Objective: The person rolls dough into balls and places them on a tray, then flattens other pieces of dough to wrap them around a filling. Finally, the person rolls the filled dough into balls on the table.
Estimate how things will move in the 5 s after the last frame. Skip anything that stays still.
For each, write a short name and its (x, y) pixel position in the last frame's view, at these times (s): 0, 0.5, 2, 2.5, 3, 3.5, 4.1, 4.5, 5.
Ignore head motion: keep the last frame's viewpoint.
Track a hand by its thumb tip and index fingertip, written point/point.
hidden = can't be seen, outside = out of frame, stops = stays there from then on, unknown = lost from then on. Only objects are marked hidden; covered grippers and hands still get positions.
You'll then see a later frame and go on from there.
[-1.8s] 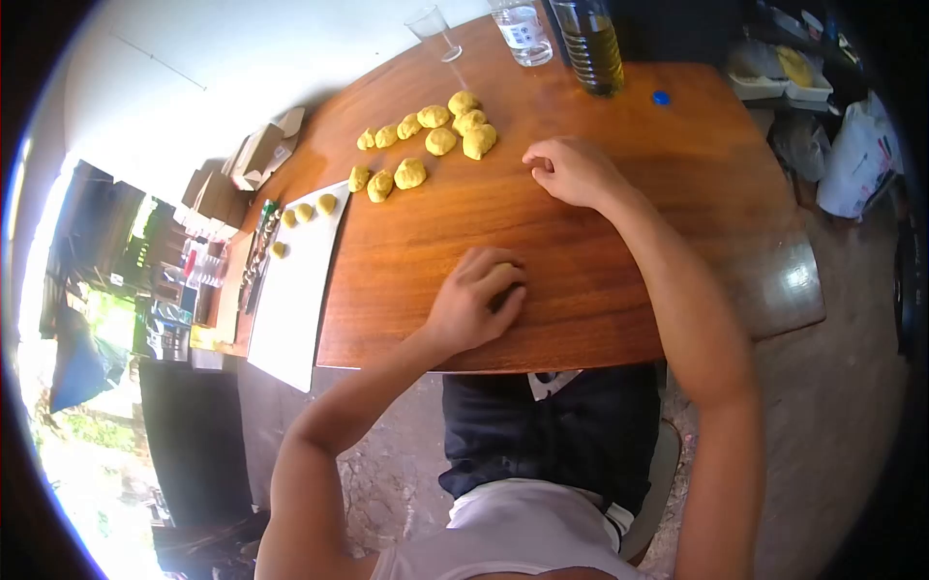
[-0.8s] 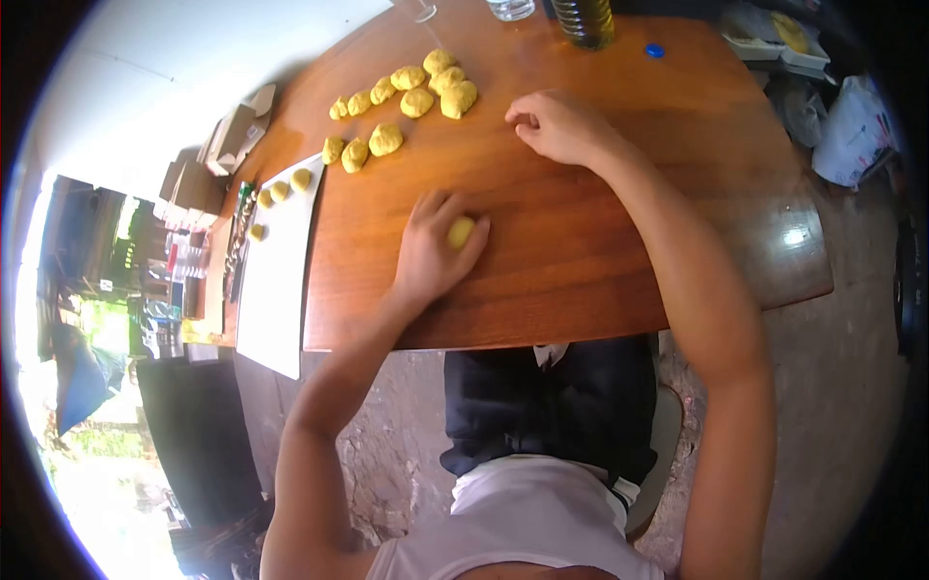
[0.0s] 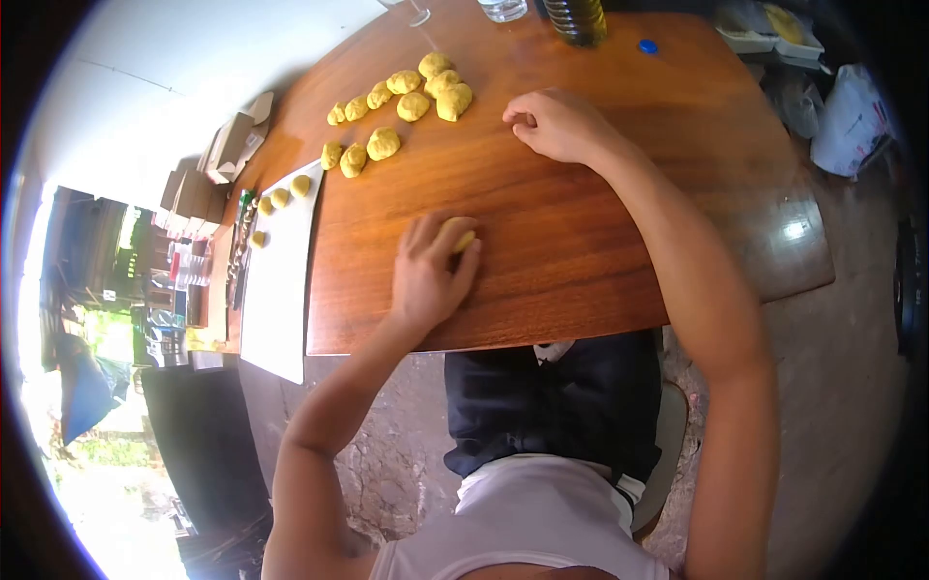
smooth yellow dough ball: (462, 238) (444, 233) (465, 191) (476, 192) (472, 216) (459, 222) stops
left hand: (478, 239)/(471, 228) (462, 225)/(457, 213) (487, 185)/(486, 165) (501, 179)/(497, 159) (492, 208)/(488, 183) (422, 186)/(428, 178) (413, 173)/(415, 170) (432, 241)/(435, 185) (459, 251)/(456, 202)
right hand: (519, 122)/(511, 113) (515, 126)/(508, 119) (515, 125)/(509, 117) (515, 123)/(511, 115) (518, 128)/(515, 121) (516, 132)/(515, 124) (486, 169)/(502, 172) (488, 151)/(492, 152) (489, 159)/(491, 156)

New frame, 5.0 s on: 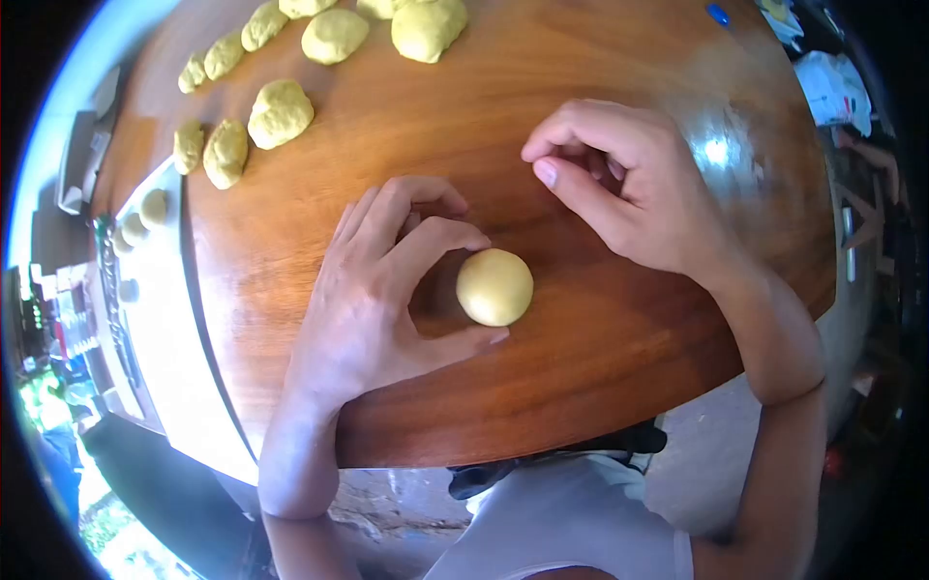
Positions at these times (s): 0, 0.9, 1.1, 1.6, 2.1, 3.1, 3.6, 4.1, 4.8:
smooth yellow dough ball: (493, 287) (532, 314) (548, 325) (517, 319) (232, 388) (110, 305) (132, 279) stops
left hand: (481, 324)/(473, 244) (523, 351)/(567, 276) (536, 357)/(583, 279) (510, 330)/(552, 269) (239, 413)/(202, 287) (119, 309)/(105, 280) (144, 290)/(136, 255) (114, 313)/(112, 269) (121, 270)/(103, 233)
right hand: (548, 163)/(550, 156) (577, 133)/(571, 135) (567, 135)/(561, 138) (575, 139)/(570, 144) (560, 136)/(560, 134) (552, 115)/(554, 124) (551, 115)/(549, 120) (549, 117)/(550, 122) (552, 127)/(555, 127)

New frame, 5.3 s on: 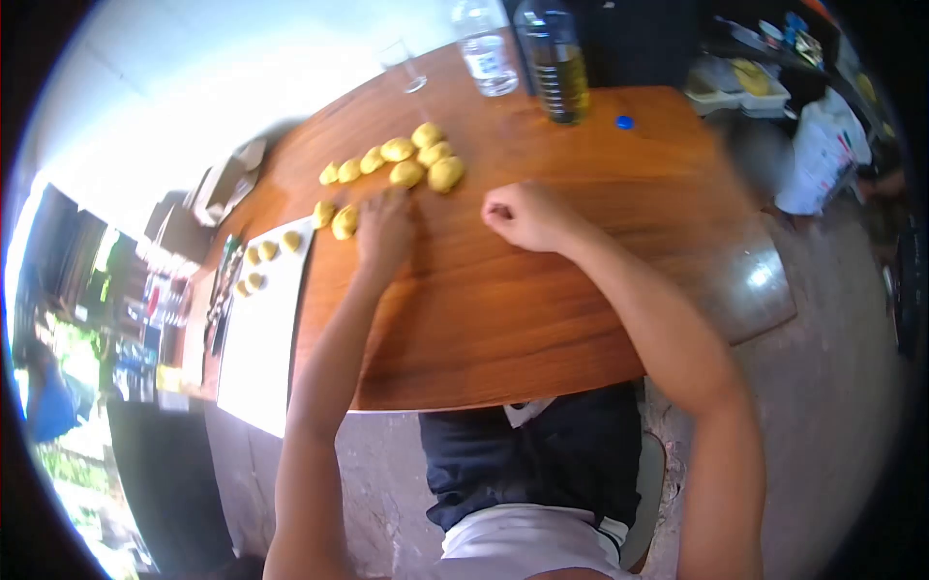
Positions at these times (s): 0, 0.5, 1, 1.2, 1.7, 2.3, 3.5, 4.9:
lumpy yellow dough piece: (380, 209) (384, 209) (388, 226) (423, 245) (408, 269) hidden hidden (470, 237)
left hand: (401, 218)/(402, 194) (393, 208)/(382, 196) (407, 202)/(403, 232) (427, 212)/(421, 248) (428, 235)/(477, 220) (359, 210)/(442, 207) (361, 199)/(377, 227) (385, 207)/(420, 225)
right hand: (488, 219)/(489, 217) (494, 220)/(495, 224) (488, 224)/(490, 222) (476, 225)/(473, 211) (404, 320)/(378, 303) (381, 259)/(376, 247) (393, 269)/(382, 257) (478, 236)/(479, 227)

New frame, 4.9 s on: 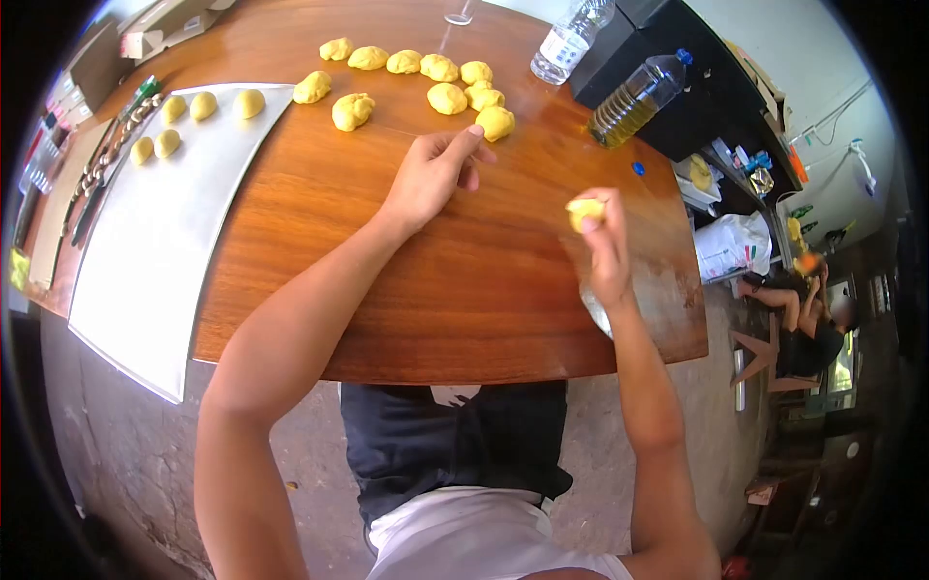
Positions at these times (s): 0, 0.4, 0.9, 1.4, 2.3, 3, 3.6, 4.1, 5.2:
lumpy yellow dough piece: (585, 213) (571, 253) (554, 265) (564, 269) (554, 270) (519, 197) (513, 194) (509, 177) (509, 197)
left hand: (481, 126)/(489, 164) (506, 161)/(495, 188) (508, 169)/(496, 191) (509, 176)/(492, 195) (545, 289)/(551, 258) (516, 218)/(511, 216) (510, 197)/(512, 203) (501, 169)/(508, 184) (508, 200)/(522, 182)
right hand: (586, 215)/(579, 205) (579, 257)/(577, 249) (569, 275)/(568, 262) (579, 265)/(581, 271) (572, 317)/(566, 272) (513, 197)/(508, 199) (530, 177)/(516, 201) (550, 168)/(525, 200) (521, 194)/(508, 215)

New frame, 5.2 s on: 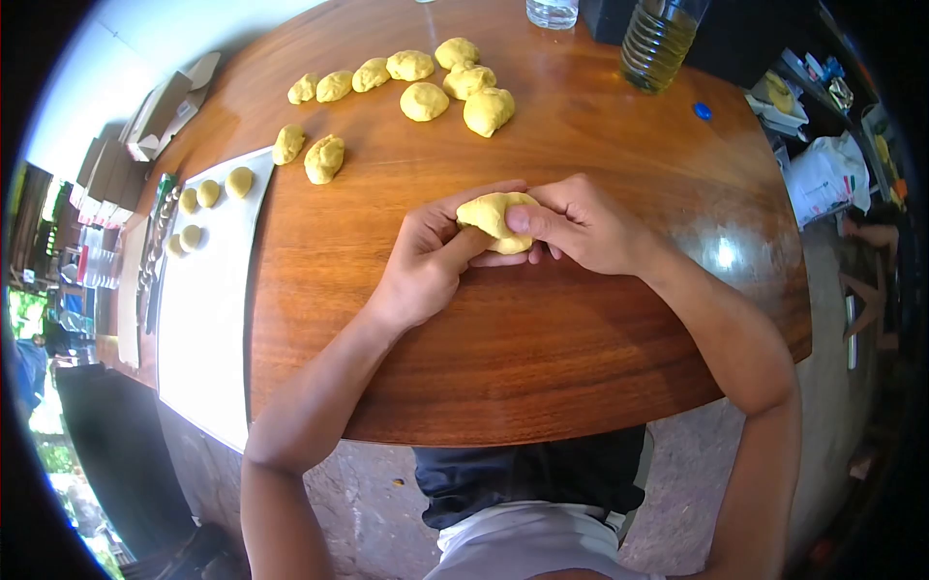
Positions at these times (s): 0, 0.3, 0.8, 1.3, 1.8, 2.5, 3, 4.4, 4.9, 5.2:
lumpy yellow dough piece: (498, 220) (497, 220) (510, 233) (512, 225) (510, 234) (519, 233) (524, 221) (520, 234) stops
left hand: (495, 227)/(519, 190) (495, 237)/(522, 178) (508, 250)/(522, 172) (500, 218)/(513, 166) (509, 248)/(510, 157) (510, 247)/(497, 153) (492, 257)/(497, 152) (501, 224)/(530, 189) (502, 236)/(527, 195) (507, 244)/(519, 201)
right hand: (504, 219)/(508, 240) (504, 223)/(517, 227) (491, 229)/(516, 255) (528, 197)/(519, 250) (499, 232)/(511, 258) (508, 216)/(512, 244) (513, 215)/(501, 226) (529, 223)/(518, 243) (526, 227)/(520, 252) (505, 228)/(493, 242)

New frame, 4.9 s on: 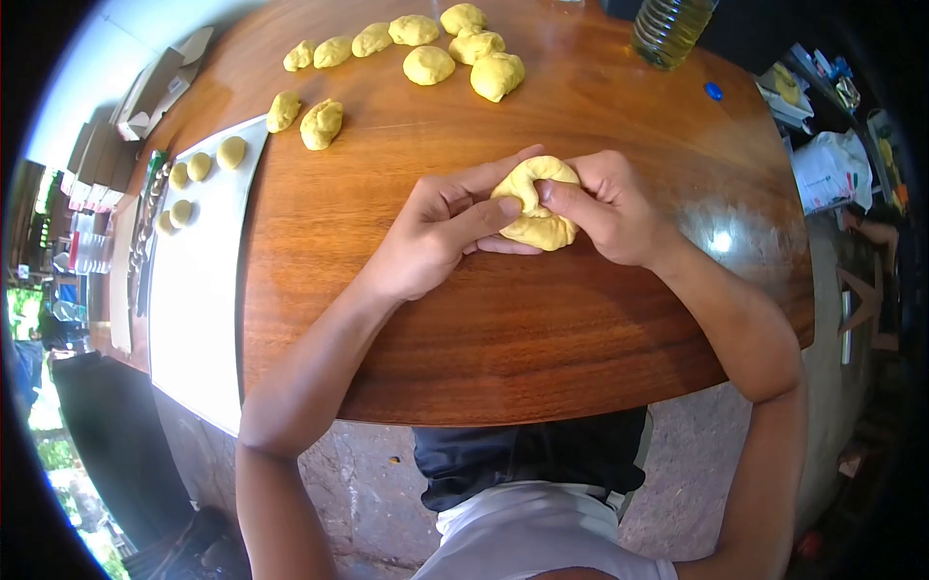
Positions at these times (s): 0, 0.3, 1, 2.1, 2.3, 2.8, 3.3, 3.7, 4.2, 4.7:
lumpy yellow dough piece: (537, 203) (533, 204) (524, 205) (531, 188) (526, 188) (525, 195) (514, 201) (523, 197) (516, 185) (516, 181)
left hand: (517, 201)/(541, 161) (520, 211)/(532, 166) (513, 190)/(531, 158) (518, 210)/(543, 148) (513, 199)/(530, 151) (522, 210)/(530, 151) (515, 213)/(534, 158) (525, 219)/(509, 123) (511, 186)/(514, 146) (523, 200)/(539, 170)
right hand: (541, 193)/(533, 220) (519, 193)/(504, 208) (522, 189)/(513, 199) (535, 185)/(507, 179) (538, 188)/(507, 174) (530, 191)/(517, 181) (516, 203)/(511, 223) (520, 190)/(517, 206) (529, 176)/(521, 178) (524, 182)/(516, 187)

